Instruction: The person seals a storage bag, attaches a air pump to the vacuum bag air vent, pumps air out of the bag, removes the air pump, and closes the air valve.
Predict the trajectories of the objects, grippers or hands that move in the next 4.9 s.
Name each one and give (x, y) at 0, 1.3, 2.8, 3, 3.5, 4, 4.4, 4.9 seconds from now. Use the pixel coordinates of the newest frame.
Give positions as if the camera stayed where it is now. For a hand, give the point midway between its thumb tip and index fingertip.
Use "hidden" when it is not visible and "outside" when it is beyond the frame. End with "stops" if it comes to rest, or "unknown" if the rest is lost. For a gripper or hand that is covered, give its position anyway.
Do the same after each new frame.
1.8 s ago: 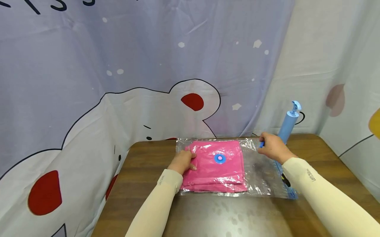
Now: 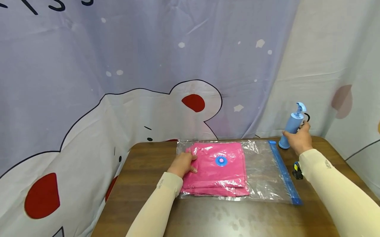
light blue hand air pump: (293, 127) (246, 130) (223, 143) stops
left hand: (195, 163) (195, 162) (196, 162) (196, 162) (196, 162) (197, 161) (221, 149) (221, 146)
right hand: (291, 125) (242, 130) (218, 143) (218, 142) (221, 133) stops

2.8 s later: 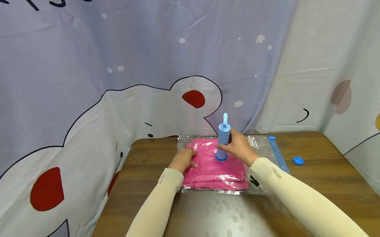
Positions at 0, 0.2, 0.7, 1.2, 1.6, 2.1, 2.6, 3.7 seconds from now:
left hand: (196, 158) (196, 158) (196, 158) (198, 157) (222, 145) (221, 142) (221, 142) (223, 140)
right hand: (218, 139) (218, 138) (222, 128) (222, 131) (221, 131) (220, 130) (220, 127) (221, 131)

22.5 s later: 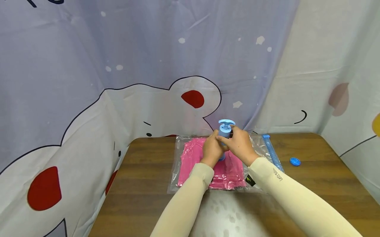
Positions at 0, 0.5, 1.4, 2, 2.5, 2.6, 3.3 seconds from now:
left hand: (222, 141) (196, 154) (196, 156) (220, 142) (221, 146) stops

